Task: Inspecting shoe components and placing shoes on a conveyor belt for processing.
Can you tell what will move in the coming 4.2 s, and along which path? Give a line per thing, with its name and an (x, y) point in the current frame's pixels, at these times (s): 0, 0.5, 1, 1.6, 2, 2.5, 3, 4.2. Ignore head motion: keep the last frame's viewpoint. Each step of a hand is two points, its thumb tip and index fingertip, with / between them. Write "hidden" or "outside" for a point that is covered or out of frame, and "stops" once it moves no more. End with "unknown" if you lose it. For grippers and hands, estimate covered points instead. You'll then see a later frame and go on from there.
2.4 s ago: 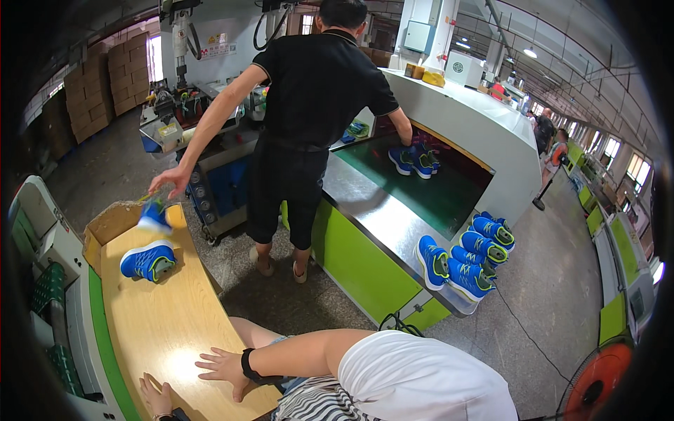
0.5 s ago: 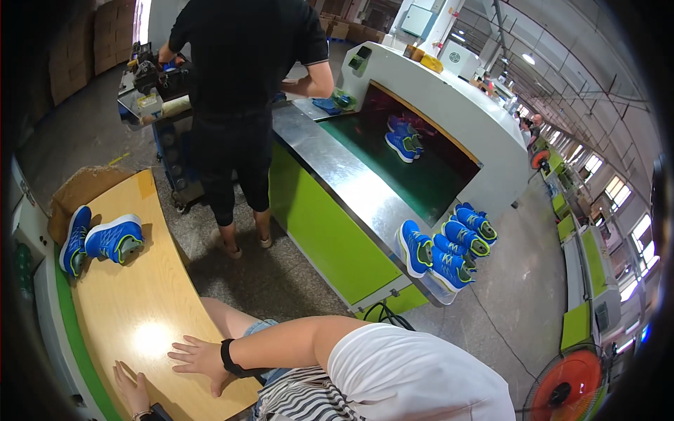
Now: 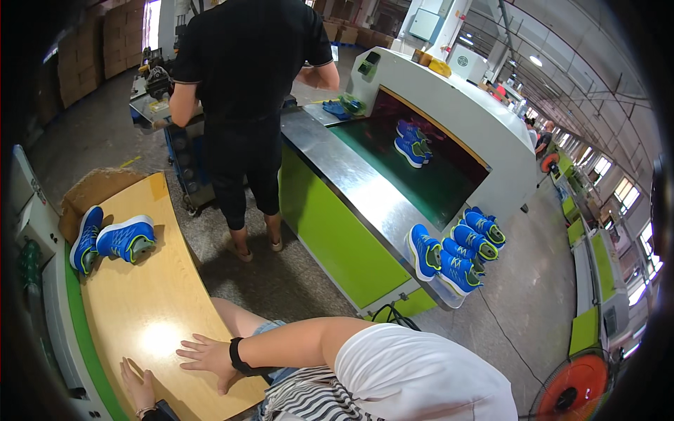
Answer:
blue sneaker with green trim: (126, 239) (126, 239) (126, 239) (121, 251) (128, 348) (135, 354) (136, 351) hidden
blue sneaker with green trim: (401, 144) (401, 144) (401, 144) (401, 144) (401, 144) (135, 250) (128, 308) hidden
left hand: (145, 377)/(122, 358) (146, 377)/(123, 358) (150, 371)/(122, 357) (136, 356)/(115, 345) (135, 355)/(113, 343) (136, 351)/(127, 340) (117, 346)/(110, 342) unknown

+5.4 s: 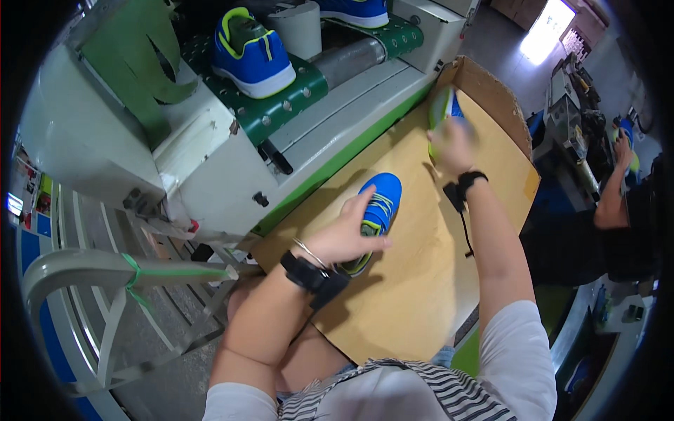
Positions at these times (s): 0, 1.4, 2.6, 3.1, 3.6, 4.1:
blue sneaker with green trim: (447, 121) (487, 143) (382, 7) stops
blue sneaker with green trim: (371, 221) (388, 165) (261, 68) (261, 68) (261, 68) hidden
blue sneaker with green trim: hidden hidden (415, 278) (378, 312) (424, 286) (420, 282)
left hand: (387, 234)/(370, 186) (365, 211)/(351, 137) (345, 176)/(357, 169) (342, 183)/(351, 175) (332, 177)/(340, 169) (336, 178)/(341, 169)
right hand: (434, 138)/(441, 125) (489, 179)/(492, 144) (437, 296)/(459, 266) (383, 334)/(405, 289) (410, 311)/(428, 280) (408, 302)/(426, 273)

